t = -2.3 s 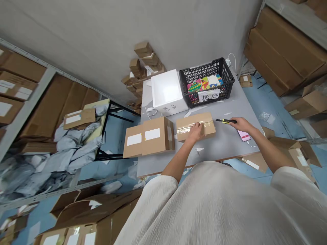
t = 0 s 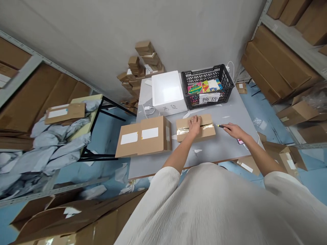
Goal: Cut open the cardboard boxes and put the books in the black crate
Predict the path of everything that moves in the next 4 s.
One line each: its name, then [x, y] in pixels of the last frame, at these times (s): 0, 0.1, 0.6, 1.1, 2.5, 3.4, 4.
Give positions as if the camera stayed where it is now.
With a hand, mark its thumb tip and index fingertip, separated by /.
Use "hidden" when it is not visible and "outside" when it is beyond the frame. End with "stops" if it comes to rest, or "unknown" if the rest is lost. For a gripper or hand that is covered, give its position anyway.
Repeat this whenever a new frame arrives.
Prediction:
black and yellow utility knife: [223, 127] [220, 128] [218, 126] [222, 122] [209, 121] [214, 120] [215, 125]
left hand: [201, 127]/[201, 117] [201, 127]/[201, 116] [201, 125]/[200, 117] [201, 125]/[200, 118] [193, 132]/[193, 128] [208, 141]/[208, 124] [208, 142]/[209, 129]
right hand: [223, 129]/[221, 126] [223, 130]/[219, 126] [221, 128]/[218, 124] [225, 126]/[223, 120] [211, 124]/[212, 121] [214, 123]/[215, 122] [217, 128]/[217, 130]

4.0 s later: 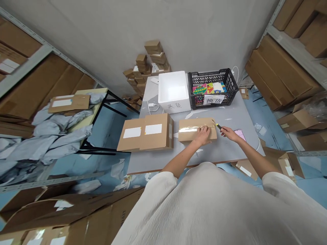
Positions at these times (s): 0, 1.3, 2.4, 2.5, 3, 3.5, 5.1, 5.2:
small taped cardboard box: [197, 129] [198, 130] [198, 130] [197, 130] [197, 131] [198, 130] [204, 131] [204, 128]
black and yellow utility knife: [218, 126] [225, 131] [222, 131] [222, 130] [222, 130] [227, 127] hidden hidden
left hand: [210, 142]/[211, 129] [210, 141]/[211, 129] [209, 127]/[208, 120] [209, 127]/[207, 120] [209, 127]/[208, 120] [209, 128]/[208, 121] [191, 130]/[185, 121] [191, 132]/[185, 122]
right hand: [220, 129]/[220, 131] [226, 133]/[229, 135] [225, 134]/[222, 129] [224, 134]/[222, 129] [224, 134]/[222, 128] [228, 130]/[227, 125] unknown

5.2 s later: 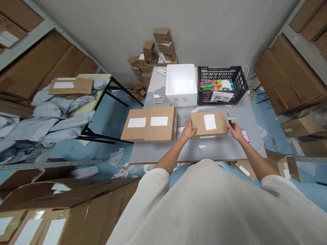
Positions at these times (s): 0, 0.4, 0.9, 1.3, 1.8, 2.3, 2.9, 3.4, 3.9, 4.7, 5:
small taped cardboard box: [209, 125] [210, 125] [212, 136] [212, 130] [212, 124] stops
black and yellow utility knife: hidden [229, 124] [234, 121] [232, 119] [231, 116] [207, 122] [203, 122] [210, 122] [219, 121] [240, 121] [239, 121]
left hand: [196, 128]/[191, 117] [201, 137]/[192, 122] [198, 129]/[195, 124] [201, 133]/[201, 126] [206, 135]/[207, 126] [203, 134]/[206, 129] [204, 134]/[207, 129] [204, 134]/[206, 130] [203, 134]/[205, 129] [204, 135]/[205, 129] [214, 135]/[214, 126]

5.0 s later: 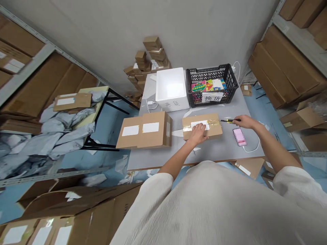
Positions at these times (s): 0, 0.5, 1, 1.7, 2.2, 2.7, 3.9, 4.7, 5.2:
black and yellow utility knife: [230, 120] [229, 123] [222, 121] [233, 125] [225, 126] [223, 125] [204, 118] [209, 128] [211, 119]
left hand: [206, 137]/[205, 127] [209, 137]/[209, 126] [209, 138]/[208, 126] [208, 129]/[208, 121] [205, 126]/[207, 116] [206, 125]/[206, 117] [200, 139]/[200, 129] [192, 127]/[190, 119] [210, 133]/[203, 121]
right hand: [232, 122]/[233, 124] [230, 124]/[231, 124] [227, 120]/[224, 120] [233, 126]/[234, 128] [228, 127]/[224, 125] [226, 128]/[223, 124] [207, 121]/[205, 118] [209, 133]/[209, 130] [209, 123]/[211, 121]

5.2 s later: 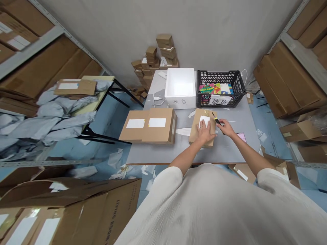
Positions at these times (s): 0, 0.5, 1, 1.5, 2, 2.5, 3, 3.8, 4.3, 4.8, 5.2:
black and yellow utility knife: [217, 120] [220, 122] [223, 127] [225, 126] [224, 128] [228, 132] [229, 136] [226, 131] [224, 130] [233, 127] [228, 128]
left hand: [215, 135]/[209, 122] [202, 138]/[211, 126] [211, 140]/[215, 127] [211, 140]/[213, 129] [210, 141]/[213, 129] [211, 141]/[213, 130] [211, 140]/[215, 129] [210, 129]/[212, 119] [210, 126]/[211, 118] [210, 127]/[210, 119] [206, 130]/[208, 122]
right hand: [216, 124]/[217, 123] [219, 124]/[221, 123] [224, 129]/[225, 132] [227, 128]/[225, 128] [225, 129]/[227, 132] [227, 134]/[228, 136] [228, 136]/[229, 138] [227, 134]/[225, 131] [225, 134]/[224, 130] [233, 130]/[232, 126] [227, 132]/[228, 129]

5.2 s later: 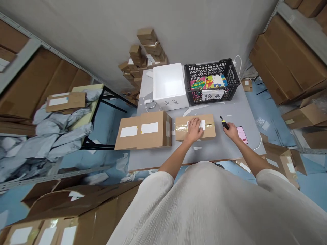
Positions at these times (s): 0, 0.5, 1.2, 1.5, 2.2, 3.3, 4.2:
black and yellow utility knife: [224, 123] [224, 126] [224, 134] stops
left hand: [201, 129]/[202, 120] [200, 139]/[197, 126] [194, 133]/[194, 126] [187, 133]/[180, 123] [187, 133]/[179, 123] [181, 136]/[183, 140] [184, 149]/[180, 134]
right hand: [224, 128]/[225, 125] [223, 131]/[226, 129] [211, 127]/[211, 121] [211, 129]/[213, 121] [211, 119]/[211, 110] [205, 118]/[206, 113] [201, 124]/[207, 111]

